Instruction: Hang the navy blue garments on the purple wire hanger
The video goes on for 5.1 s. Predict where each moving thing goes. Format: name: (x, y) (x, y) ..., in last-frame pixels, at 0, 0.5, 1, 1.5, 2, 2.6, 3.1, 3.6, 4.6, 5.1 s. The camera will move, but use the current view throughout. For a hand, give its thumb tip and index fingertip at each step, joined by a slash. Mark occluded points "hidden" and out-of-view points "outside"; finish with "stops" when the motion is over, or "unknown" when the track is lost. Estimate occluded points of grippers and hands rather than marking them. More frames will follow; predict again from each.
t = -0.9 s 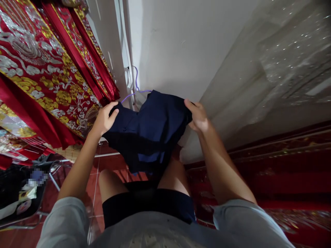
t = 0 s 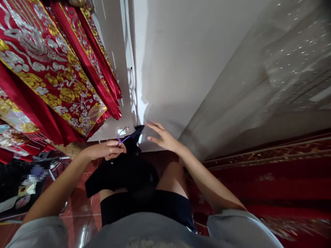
navy blue garment: (126, 169) (136, 132) (138, 131) (140, 129) (139, 123) (139, 132) (144, 129) (146, 129) (144, 130) (153, 132)
purple wire hanger: (122, 141) (121, 95) (123, 95) (125, 96) (124, 86) (133, 98) stops
left hand: (125, 149)/(125, 151) (102, 112)/(103, 106) (128, 130)/(130, 115) (132, 135)/(134, 129) (136, 132)/(136, 117) (137, 148)/(137, 149) (143, 155)/(143, 161) (140, 127)/(134, 125) (139, 127)/(135, 109) (128, 110)/(122, 97)
right hand: (147, 140)/(143, 129) (168, 93)/(163, 94) unknown

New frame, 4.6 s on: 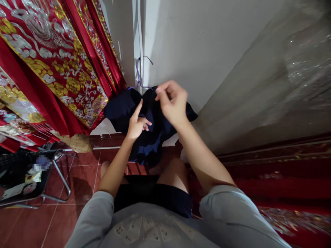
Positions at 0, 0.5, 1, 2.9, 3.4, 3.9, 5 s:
navy blue garment: (150, 124) (157, 127) (136, 147) (148, 128) (152, 125) (145, 128) (146, 120)
purple wire hanger: (140, 85) (140, 85) (140, 85) (140, 85) (140, 85) (140, 85) (164, 83)
left hand: (144, 121)/(141, 102) (133, 103)/(127, 89) (120, 127)/(124, 129) (115, 109)/(123, 103) (108, 99)/(108, 102) (116, 100)/(118, 99) unknown
right hand: (158, 90)/(156, 95) (194, 117)/(196, 117) (146, 133)/(145, 132) (178, 108)/(182, 90) (183, 96)/(185, 100) unknown

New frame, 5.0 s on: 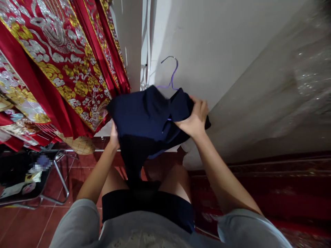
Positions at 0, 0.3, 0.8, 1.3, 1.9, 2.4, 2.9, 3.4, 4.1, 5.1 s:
navy blue garment: (150, 124) (148, 126) (143, 128) (149, 124) (155, 123) stops
purple wire hanger: (171, 88) (148, 87) (153, 94) stops
right hand: (169, 116)/(186, 97) (157, 116)/(169, 91) (146, 141)/(148, 148) (153, 147)/(154, 157) (157, 128)/(155, 134) (159, 108)/(157, 117) (156, 117)/(153, 127) (156, 124)/(153, 133) (156, 128)/(152, 135) (154, 126)/(151, 135)

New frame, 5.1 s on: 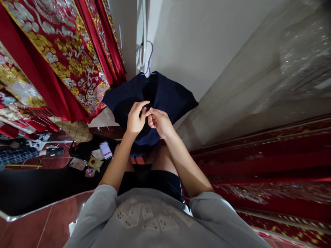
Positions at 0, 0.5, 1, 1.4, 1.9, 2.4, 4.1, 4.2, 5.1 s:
navy blue garment: (149, 105) (149, 103) (150, 106) (145, 136) (144, 128) (146, 127) (155, 110) (153, 110) (134, 136)
purple wire hanger: (148, 74) (148, 74) (148, 74) (148, 74) (148, 74) (148, 74) (148, 74) (148, 74) (138, 108)
left hand: (145, 108)/(151, 103) (140, 92)/(141, 94) unknown
right hand: (150, 105)/(147, 115) (146, 106)/(146, 115) (143, 120)/(142, 128) (143, 136)/(143, 130) (148, 105)/(143, 97) (160, 100)/(167, 106) unknown

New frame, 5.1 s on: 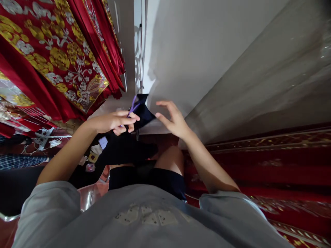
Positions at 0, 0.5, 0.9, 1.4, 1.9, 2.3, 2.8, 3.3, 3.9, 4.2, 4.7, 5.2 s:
navy blue garment: (130, 138) (143, 110) (153, 109) (146, 108) (147, 102) (145, 102) (144, 104) (143, 103) (146, 104) (145, 107) (148, 112) (137, 101)
purple wire hanger: (132, 109) (124, 71) (146, 66) (140, 66) stops
left hand: (139, 119)/(141, 123) (118, 68)/(118, 69) (134, 103)/(139, 94) (142, 124)/(141, 117) (146, 134)/(149, 130) (151, 136)/(149, 119) (138, 132)/(135, 125) (138, 134)/(138, 128) (143, 133)/(144, 135) (149, 130)/(148, 131) (143, 82)/(141, 88) unknown
right hand: (155, 115)/(153, 107) (175, 60)/(176, 68) (206, 74)/(196, 70) (194, 79)/(185, 79) (151, 130)/(152, 131) (149, 131)/(149, 133) (145, 119)/(145, 123) (143, 119)/(142, 126) (145, 114)/(142, 122) (153, 67)/(145, 85) (143, 89)/(142, 101) (143, 119)/(140, 127)

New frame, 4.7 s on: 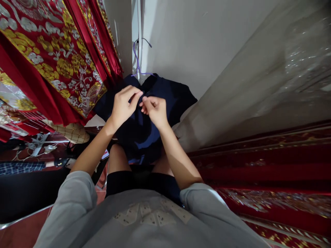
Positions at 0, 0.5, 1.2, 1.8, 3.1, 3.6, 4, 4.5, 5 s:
navy blue garment: (146, 117) (135, 106) (143, 136) (140, 127) (152, 108) (137, 152) (125, 122) (134, 110) (131, 112)
purple wire hanger: (139, 73) (139, 73) (139, 73) (139, 73) (133, 68) (126, 114) (144, 87) (143, 75) (142, 76)
right hand: (141, 96)/(139, 107) (141, 123)/(138, 131) (143, 116)/(143, 115) (157, 101)/(163, 105) (210, 62)/(174, 77) (139, 122)/(141, 100) (157, 105)/(167, 89) (158, 102)/(169, 77) (139, 129)/(141, 135)

